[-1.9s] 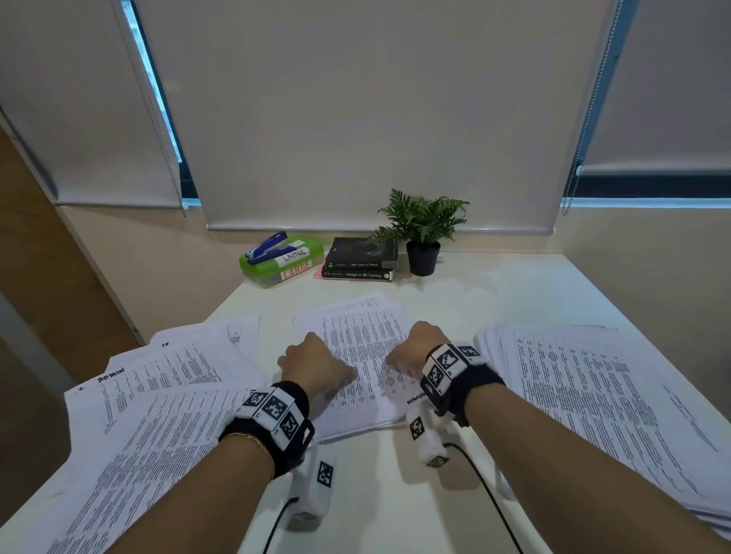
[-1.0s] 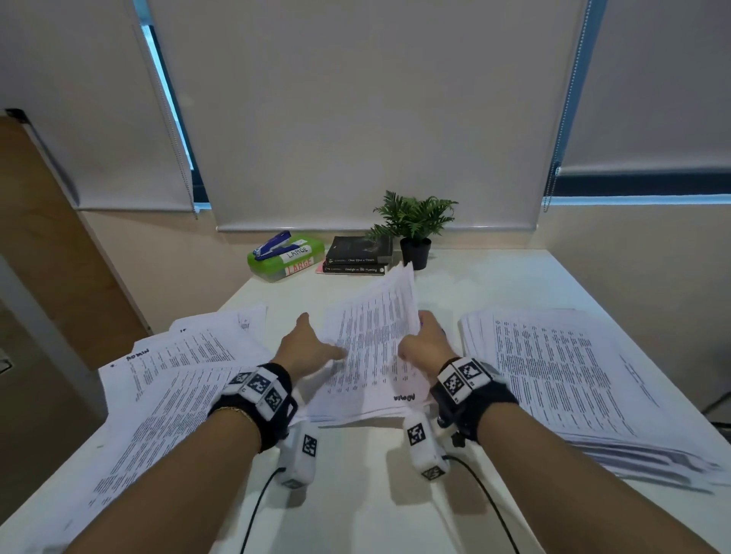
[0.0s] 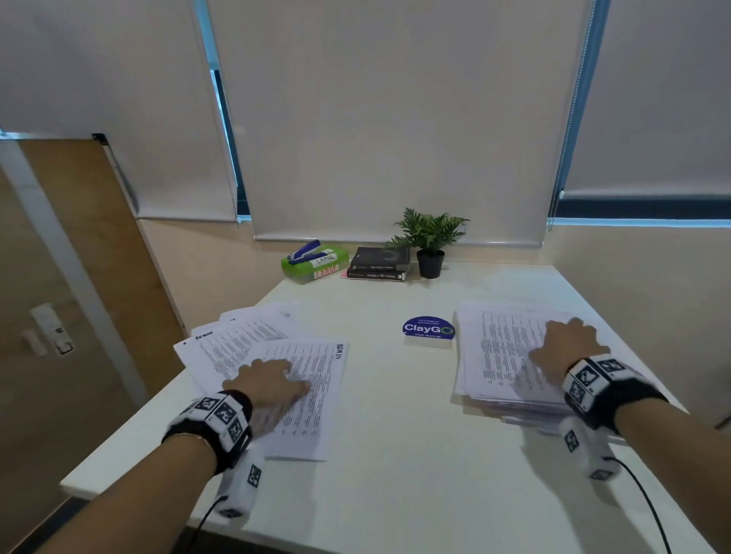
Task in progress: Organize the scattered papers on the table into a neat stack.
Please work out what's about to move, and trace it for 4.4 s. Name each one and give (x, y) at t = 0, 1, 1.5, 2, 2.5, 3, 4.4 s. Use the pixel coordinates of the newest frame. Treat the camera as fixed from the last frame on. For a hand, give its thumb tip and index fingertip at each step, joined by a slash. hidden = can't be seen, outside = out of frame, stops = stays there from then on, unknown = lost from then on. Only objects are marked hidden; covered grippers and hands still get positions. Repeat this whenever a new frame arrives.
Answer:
thin sheaf of printed papers: (520, 352) (542, 365) (542, 365) (542, 365) (542, 365) (542, 365) hidden
printed sheet marked ADMIN: (291, 396) (326, 386) (334, 353) (364, 356) (354, 359) (368, 361) hidden
loose bunch of printed papers: (234, 345) (251, 358) (259, 363) (331, 413) (327, 404) (339, 412) hidden
single printed sheet: (265, 313) (265, 313) (275, 327) (286, 342) (291, 300) (337, 332) (507, 344)
left hand: (313, 383)/(287, 364) (241, 355)/(213, 321) (270, 323)/(272, 335) (303, 328)/(260, 339) (273, 305)/(263, 305) (324, 352)/(300, 328) (485, 349)/(465, 351)
right hand: (537, 355)/(549, 347) (357, 350)/(360, 348) (367, 332)/(365, 328) (387, 354)/(409, 313) (383, 364)/(398, 317) (403, 311)/(390, 348) (566, 354)/(597, 343)

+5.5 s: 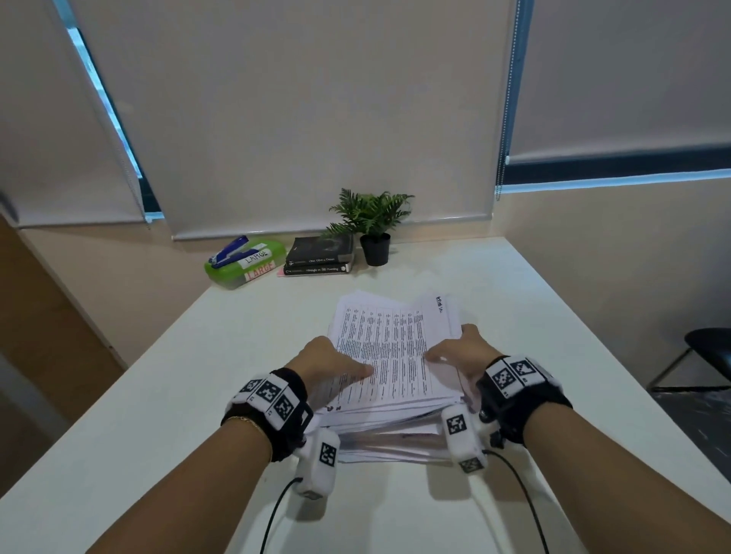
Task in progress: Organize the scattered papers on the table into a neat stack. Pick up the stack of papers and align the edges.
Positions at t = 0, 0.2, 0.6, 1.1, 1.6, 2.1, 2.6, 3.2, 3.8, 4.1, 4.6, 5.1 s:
thick stack of printed papers: (394, 368) (389, 366) (388, 324) (382, 255) (379, 270) (380, 290) (383, 309) (379, 319) (374, 309) (374, 305) (371, 298) (380, 298)
left hand: (369, 366)/(342, 368) (368, 363)/(320, 347) (348, 331)/(345, 315) (347, 277)/(327, 252) (343, 262)/(328, 250) (346, 247)/(315, 229) (310, 211)/(296, 193) (299, 277)/(289, 240) (326, 259)/(230, 211) (331, 253)/(278, 186) (323, 271)/(309, 252) (348, 277)/(328, 257)
right hand: (425, 359)/(457, 334) (419, 364)/(444, 332) (416, 323)/(432, 292) (411, 267)/(440, 237) (402, 270)/(423, 247) (395, 266)/(419, 235) (405, 276)/(439, 232) (408, 280)/(432, 242) (390, 259)/(437, 208) (393, 243)/(428, 203) (396, 289)/(400, 264) (391, 293)/(407, 279)

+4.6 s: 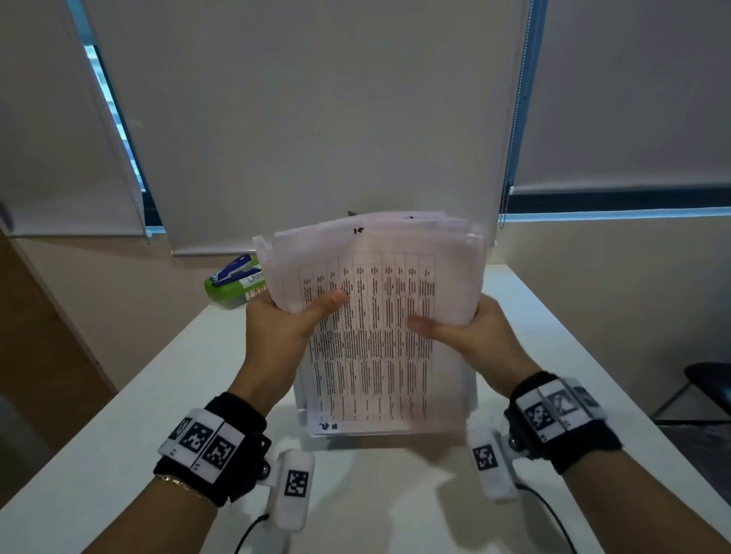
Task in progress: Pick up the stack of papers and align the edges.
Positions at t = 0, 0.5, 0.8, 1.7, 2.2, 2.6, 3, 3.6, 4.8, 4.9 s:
thick stack of printed papers: (379, 326) (389, 325) (387, 331) (386, 337) (384, 341) (381, 320) (389, 327) (400, 290) (393, 351) (393, 352)
left hand: (339, 300)/(324, 280) (364, 307)/(344, 285) (356, 308)/(311, 274) (350, 284)/(337, 238) (353, 285)/(285, 211) (354, 293)/(340, 274) (367, 346)/(360, 325) (351, 317)/(349, 290) (341, 330)/(299, 279) (340, 316)/(269, 244)
right hand: (414, 321)/(417, 295) (408, 325)/(423, 310) (410, 333)/(426, 312) (433, 263)/(450, 225) (411, 291)/(467, 227) (409, 299)/(421, 281) (416, 324)/(425, 307) (463, 299)/(465, 275) (438, 337)/(453, 310) (444, 315)/(483, 266)

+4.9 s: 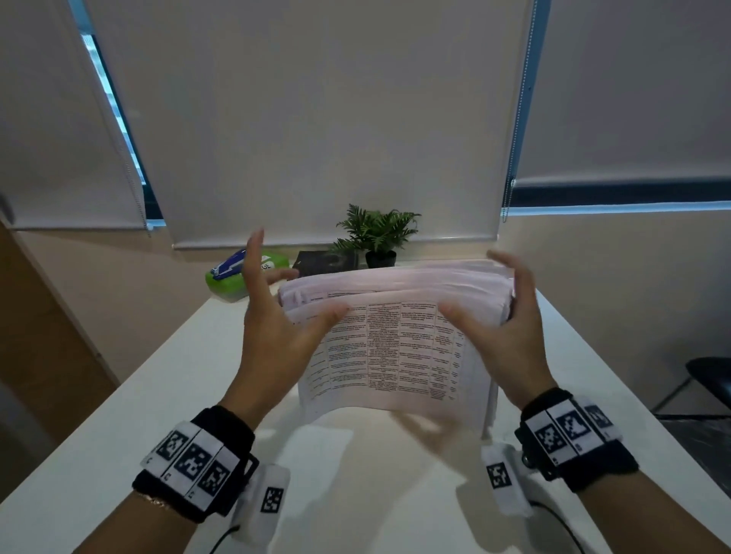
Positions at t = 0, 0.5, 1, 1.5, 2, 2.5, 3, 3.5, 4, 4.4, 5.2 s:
thick stack of printed papers: (394, 345) (395, 348) (394, 348) (392, 351) (395, 355) (393, 353) (392, 352) (397, 335) (406, 302) (386, 289) (386, 325)
left hand: (341, 308)/(269, 236) (337, 315)/(321, 255) (340, 313)/(323, 254) (332, 305)/(318, 265) (327, 316)/(312, 266) (332, 322)/(327, 267) (345, 324)/(339, 306) (345, 320)/(339, 311) (320, 324)/(320, 311) (324, 265)/(322, 249) (359, 283)/(349, 268)
right hand: (445, 308)/(486, 258) (472, 282)/(472, 253) (474, 269)/(462, 266) (437, 317)/(452, 278) (447, 308)/(454, 282) (443, 313)/(461, 279) (435, 339)/(438, 313) (437, 334)/(444, 316) (448, 318)/(453, 302) (437, 330)/(439, 303) (422, 300)/(422, 291)

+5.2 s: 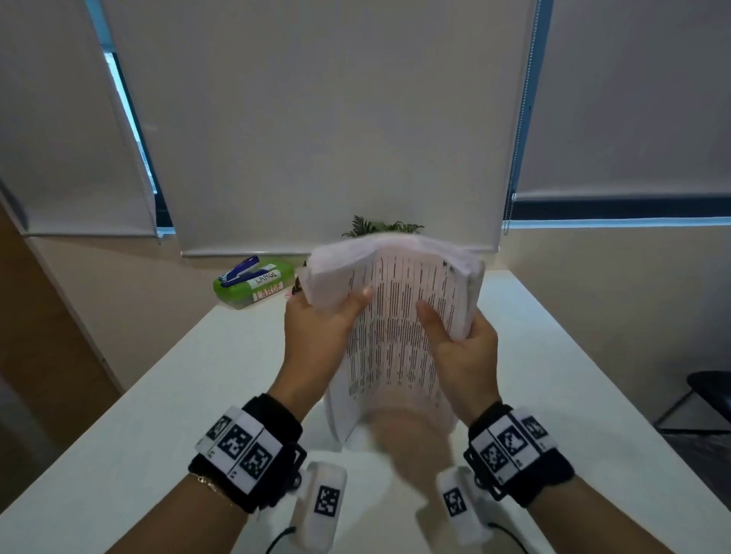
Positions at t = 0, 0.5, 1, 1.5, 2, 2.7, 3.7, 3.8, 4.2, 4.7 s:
thick stack of printed papers: (392, 331) (391, 336) (389, 338) (385, 349) (389, 338) (388, 335) (384, 342) stops
left hand: (367, 291)/(358, 277) (364, 302)/(333, 267) (348, 277)/(342, 238) (349, 288)/(345, 271) (365, 302)/(352, 280) (335, 323)/(304, 285) (341, 342)/(324, 330) (340, 326)/(308, 305) (336, 303)/(274, 248) (338, 281)/(340, 237)
right hand: (426, 308)/(427, 300) (421, 319)/(432, 306) (426, 274)/(440, 256) (422, 284)/(442, 248) (412, 312)/(417, 293) (440, 335)/(454, 292) (433, 362)/(434, 346) (438, 345)/(445, 321) (447, 297)/(472, 263) (428, 277)/(444, 254)

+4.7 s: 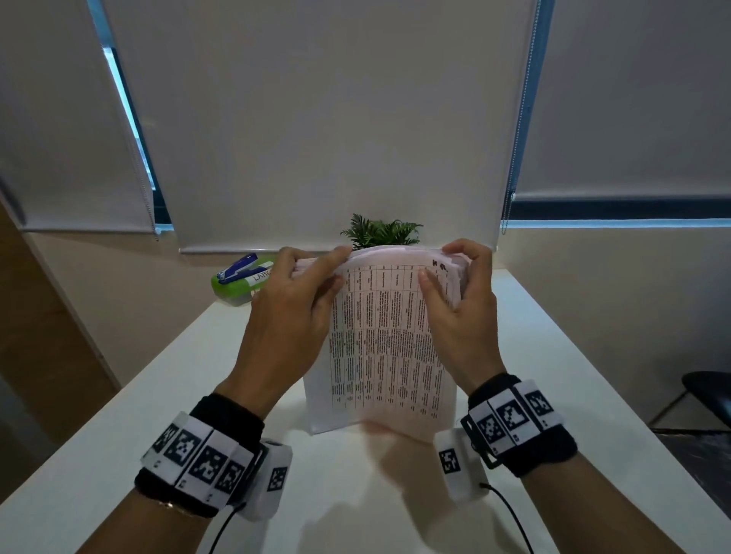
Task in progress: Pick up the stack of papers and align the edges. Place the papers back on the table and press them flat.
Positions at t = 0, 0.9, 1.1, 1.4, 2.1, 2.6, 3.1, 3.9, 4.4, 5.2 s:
thick stack of printed papers: (380, 340) (382, 342) (382, 327) (381, 337) (380, 358) (377, 396) (374, 396) (376, 395) (377, 402) (377, 402)
left hand: (335, 279)/(337, 235) (360, 316)/(352, 289) (363, 299)/(352, 281) (359, 323)/(353, 311) (353, 338)/(348, 325) (357, 384)/(345, 374) (336, 382)/(308, 355) (338, 380)/(319, 350) (378, 368)/(351, 341) (384, 361)/(354, 339)
right hand: (425, 274)/(442, 252) (404, 328)/(411, 307) (409, 311)/(417, 297) (406, 334)/(414, 320) (412, 322)/(413, 315) (404, 375)/(417, 369) (420, 385)/(404, 364) (421, 353)/(423, 339) (379, 368)/(393, 343) (386, 353)/(394, 331)

